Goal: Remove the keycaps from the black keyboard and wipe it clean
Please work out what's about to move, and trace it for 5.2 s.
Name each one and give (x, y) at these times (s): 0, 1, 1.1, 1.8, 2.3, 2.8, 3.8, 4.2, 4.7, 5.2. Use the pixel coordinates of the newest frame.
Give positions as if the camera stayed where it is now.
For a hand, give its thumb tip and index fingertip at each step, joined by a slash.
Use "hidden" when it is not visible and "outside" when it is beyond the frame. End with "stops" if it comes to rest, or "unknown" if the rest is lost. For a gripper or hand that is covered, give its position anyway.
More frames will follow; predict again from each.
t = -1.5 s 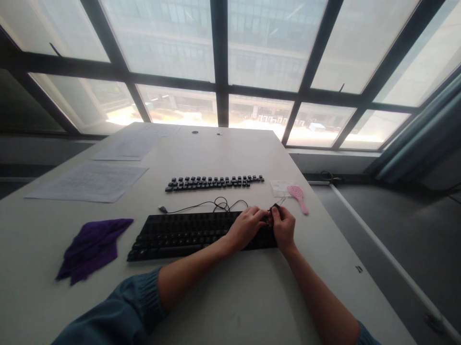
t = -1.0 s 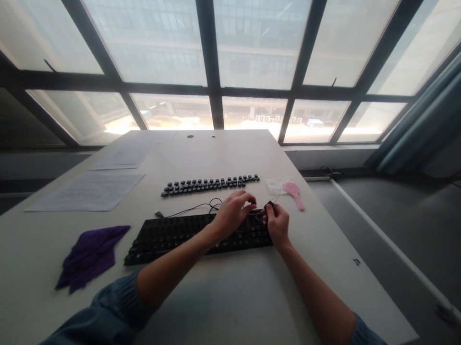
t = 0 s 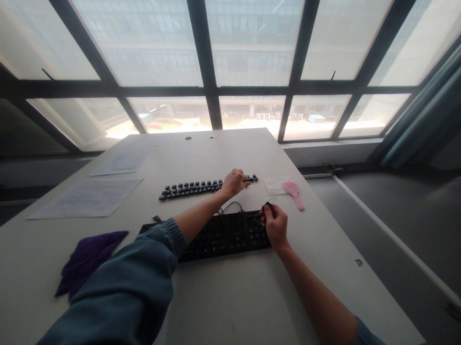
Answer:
black wire keycap puller: (268, 206) (265, 209) (265, 209) (265, 212) (266, 212) (264, 213) (262, 213) (269, 212) (263, 213) (263, 214)
left hand: (250, 183)/(249, 182) (262, 229)/(262, 222) (262, 230)/(261, 222) (262, 226)/(261, 224) (262, 226)/(261, 222) (261, 225)/(261, 225) (257, 223)/(260, 226) (263, 226)/(263, 224) (260, 223)/(262, 225) (261, 222)/(261, 225)
right hand: (265, 205)/(264, 212) (264, 211)/(262, 217) (263, 209)/(263, 217) (263, 214)/(261, 219) (265, 212)/(263, 217) (263, 214)/(261, 219) (261, 215)/(258, 218) (267, 212)/(265, 217) (263, 215)/(261, 218) (261, 217)/(265, 224)

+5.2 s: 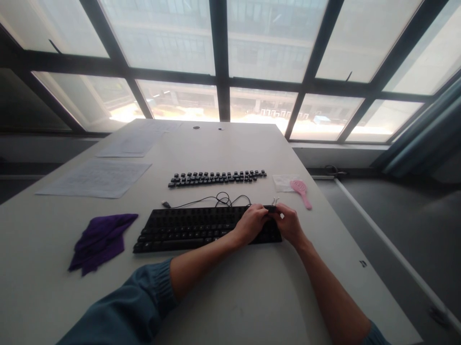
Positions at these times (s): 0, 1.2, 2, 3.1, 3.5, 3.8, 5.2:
black wire keycap puller: (272, 209) (275, 209) (276, 209) (285, 205) (285, 205) (282, 207) (293, 200)
small black keycap: hidden hidden hidden (273, 213) (274, 214) (270, 211) (261, 174)
left hand: (270, 216)/(270, 220) (268, 211)/(271, 216) (270, 218)/(273, 217) (270, 217)/(275, 210) (270, 219)/(277, 215) (268, 218)/(272, 218) (262, 176)/(263, 176)
right hand: (270, 211)/(274, 218) (269, 212)/(269, 214) (269, 211)/(270, 214) (277, 204)/(277, 211) (277, 204)/(278, 214) (273, 206)/(274, 213) (286, 198)/(285, 209)

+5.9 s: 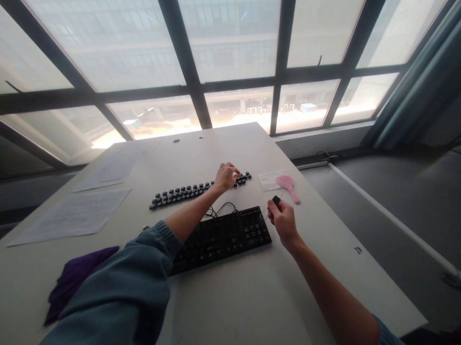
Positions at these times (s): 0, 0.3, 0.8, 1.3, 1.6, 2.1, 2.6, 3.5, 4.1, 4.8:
left hand: (240, 175)/(240, 176) (242, 182)/(241, 180) (235, 174)/(233, 175) (232, 186)/(232, 184) (234, 186)/(232, 184) (238, 186)/(234, 181) (264, 224)/(263, 218) (267, 226)/(263, 221) (266, 225)/(264, 220) (271, 230)/(263, 220)

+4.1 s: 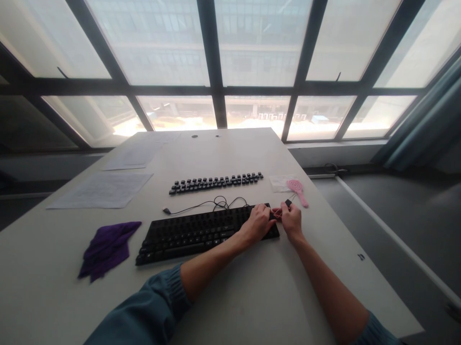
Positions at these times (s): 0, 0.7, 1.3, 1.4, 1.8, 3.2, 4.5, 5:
long black keycap: (274, 217) (273, 216) (273, 216) (274, 216) (274, 214) (262, 181) stops
left hand: (274, 221)/(273, 216) (279, 226)/(272, 217) (278, 223)/(273, 217) (278, 222)/(274, 216) (277, 219)/(276, 215) (264, 185)/(263, 181) (264, 183)/(263, 176) (226, 171)/(226, 168)

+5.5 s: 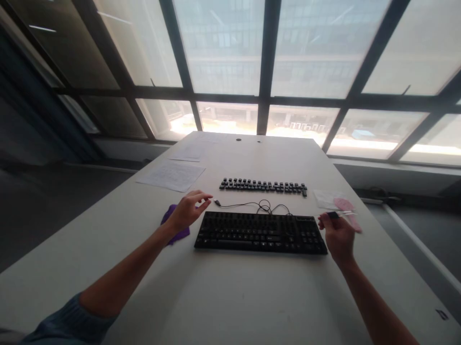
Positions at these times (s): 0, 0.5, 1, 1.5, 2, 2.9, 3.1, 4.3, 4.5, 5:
black wire keycap puller: (333, 216) (251, 211) (219, 211) (221, 212) (220, 212) (221, 210) (222, 210) (223, 209) (222, 209) (232, 205)
wide black keycap: hidden hidden (204, 226) (206, 226) (206, 225) (219, 189) stops
left hand: (211, 202)/(213, 199) (206, 233)/(208, 227) (207, 233)/(209, 229) (207, 231)/(209, 230) (206, 229)/(209, 227) (221, 189)/(220, 187) (222, 192)/(222, 189) (220, 188)/(217, 183) (213, 182)/(213, 179) (211, 232)/(211, 227)
right hand: (321, 214)/(320, 218) (241, 214)/(243, 218) (213, 213)/(215, 221) (214, 214)/(216, 221) (215, 213)/(215, 221) (216, 211)/(217, 220) (217, 211)/(218, 219) (217, 210)/(217, 219) (217, 210)/(218, 219) (225, 204)/(224, 213)

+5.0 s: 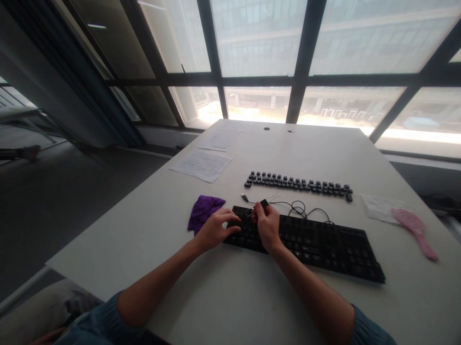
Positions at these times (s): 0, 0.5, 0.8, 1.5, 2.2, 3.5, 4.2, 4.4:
black wire keycap puller: (264, 204) (263, 203) (251, 210) (243, 213) (240, 215) (243, 216) (245, 214) (250, 210)
left hand: (240, 229)/(240, 224) (243, 231)/(243, 225) (237, 223)/(239, 218) (233, 221)/(238, 223) (233, 221)/(238, 223) (239, 226)/(242, 228) stops
right hand: (257, 202)/(254, 211) (256, 202)/(254, 212) (246, 210)/(246, 218) (238, 216)/(239, 223) (236, 218)/(238, 225) (239, 219)/(241, 228) (241, 216)/(239, 221) (245, 212)/(244, 219)

